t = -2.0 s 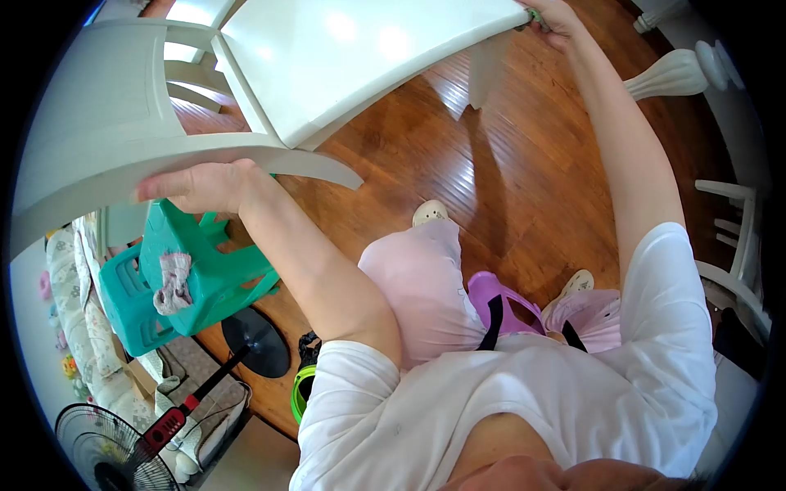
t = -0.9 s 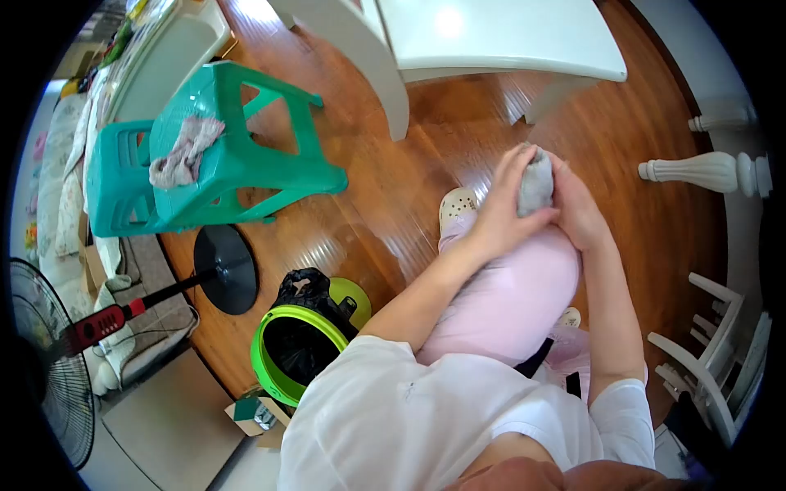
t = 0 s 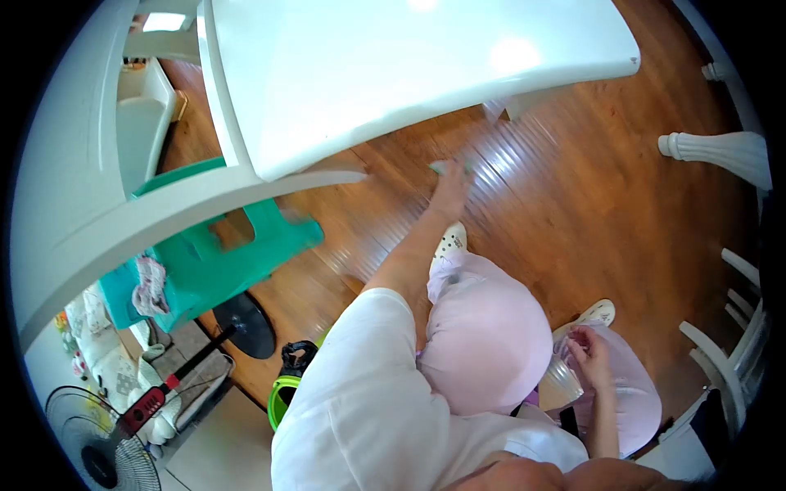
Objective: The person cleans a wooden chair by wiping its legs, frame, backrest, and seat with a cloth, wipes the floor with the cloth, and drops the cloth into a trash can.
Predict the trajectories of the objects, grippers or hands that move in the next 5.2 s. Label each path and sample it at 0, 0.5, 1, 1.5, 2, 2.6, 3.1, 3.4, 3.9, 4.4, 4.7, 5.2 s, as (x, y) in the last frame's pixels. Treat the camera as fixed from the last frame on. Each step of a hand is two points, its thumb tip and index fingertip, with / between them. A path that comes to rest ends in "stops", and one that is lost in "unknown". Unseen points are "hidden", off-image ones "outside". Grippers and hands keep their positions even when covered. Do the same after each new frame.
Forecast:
gray-green cleaning cloth: (447, 168) (470, 176) (494, 184) (490, 245) (593, 255) (610, 235) (601, 112) (618, 193) (562, 218) (560, 281) (498, 285) (482, 184)
left hand: (468, 193)/(467, 168) (416, 87)/(404, 75) (492, 225)/(512, 215) (498, 257)/(489, 236) (580, 276)/(598, 267) (601, 254)/(612, 246) (598, 129)/(607, 115) (617, 216)/(630, 198) (549, 244)/(569, 232) (556, 299)/(566, 287) (514, 297)/(516, 274) (503, 193)/(483, 172)
right hand: (572, 343)/(576, 330) (580, 349)/(586, 322) (601, 360)/(607, 332) (608, 403)/(621, 373) (617, 406)/(623, 385) (627, 382)/(634, 356) (628, 380)/(634, 348) (632, 385)/(641, 354) (629, 397)/(632, 373) (623, 397)/(625, 376) (617, 398)/(617, 376) (598, 400)/(599, 369)

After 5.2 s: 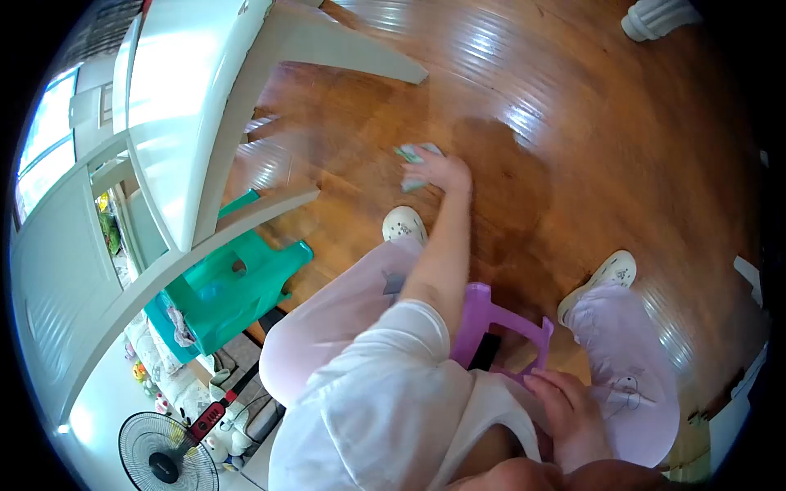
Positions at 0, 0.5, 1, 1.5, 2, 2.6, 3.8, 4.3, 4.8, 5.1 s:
gray-green cleaning cloth: (418, 160) (508, 101) (426, 117) (363, 171) (414, 187) (241, 448) (339, 398) (324, 397) (320, 413) (326, 405)
left hand: (447, 161)/(413, 147) (504, 133)/(519, 109) (448, 135)/(433, 110) (392, 166)/(369, 154) (380, 199)/(406, 164) (210, 428)/(223, 438) (327, 402)/(334, 397) (329, 407)/(337, 404) (317, 419)/(311, 410) (319, 414)/(315, 406)
right hand: (534, 422)/(530, 381) (537, 393)/(539, 348) (534, 381)/(538, 336) (527, 399)/(530, 359) (472, 430)/(476, 400) (487, 349)/(489, 329) (510, 318)/(513, 303) (504, 322)/(505, 307) (492, 330)/(493, 313) (490, 332)/(492, 314)

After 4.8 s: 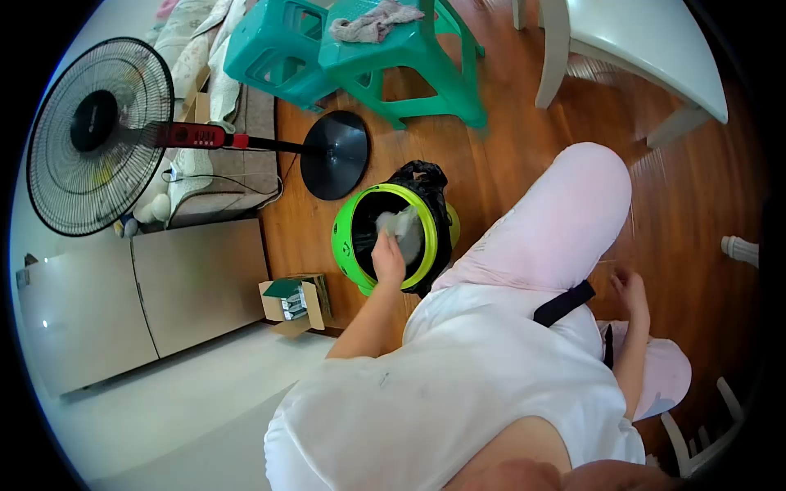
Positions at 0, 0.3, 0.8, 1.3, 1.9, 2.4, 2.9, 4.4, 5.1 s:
gray-green cleaning cloth: (400, 231) (403, 230) (392, 218) (406, 234) (465, 180) (433, 170) (434, 165) (465, 174) (430, 168)
green trash can with black liner: (388, 236) (388, 236) (388, 236) (388, 236) (415, 178) (424, 157) stops
left hand: (391, 234)/(391, 220) (385, 232)/(386, 221) (375, 222)/(377, 217) (394, 234)/(385, 223) (467, 204)/(456, 180) (425, 169)/(415, 162) (423, 165)/(415, 157) (471, 213)/(467, 199) (421, 181)/(423, 174)
right hand: (612, 277)/(616, 269) (612, 276)/(617, 269) (645, 244)/(647, 235) (465, 225)/(461, 213) (480, 232)/(482, 222) (484, 228)/(485, 219) (487, 225)/(487, 217) (511, 179)/(499, 183) (501, 194)/(492, 199)

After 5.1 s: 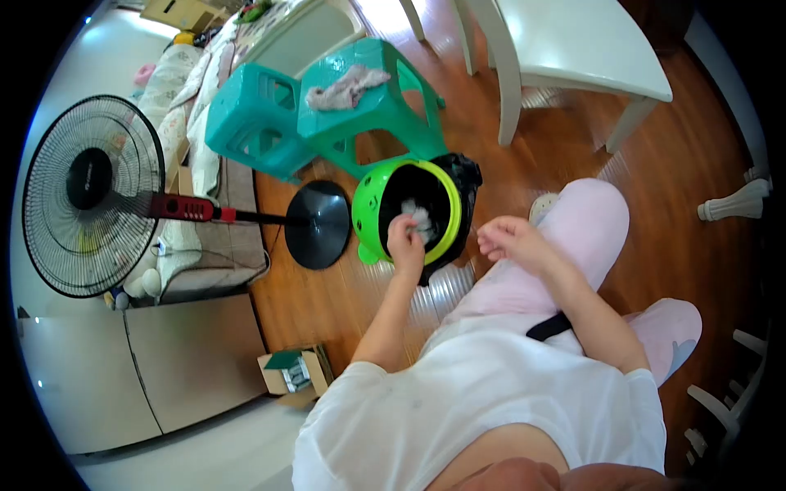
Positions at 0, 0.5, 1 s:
gray-green cleaning cloth: (416, 220) (506, 209) (516, 206)
left hand: (410, 234)/(411, 226) (458, 206)/(457, 193) (456, 199)/(450, 186)
right hand: (486, 230)/(478, 237) (508, 214)/(507, 201) (526, 206)/(522, 194)

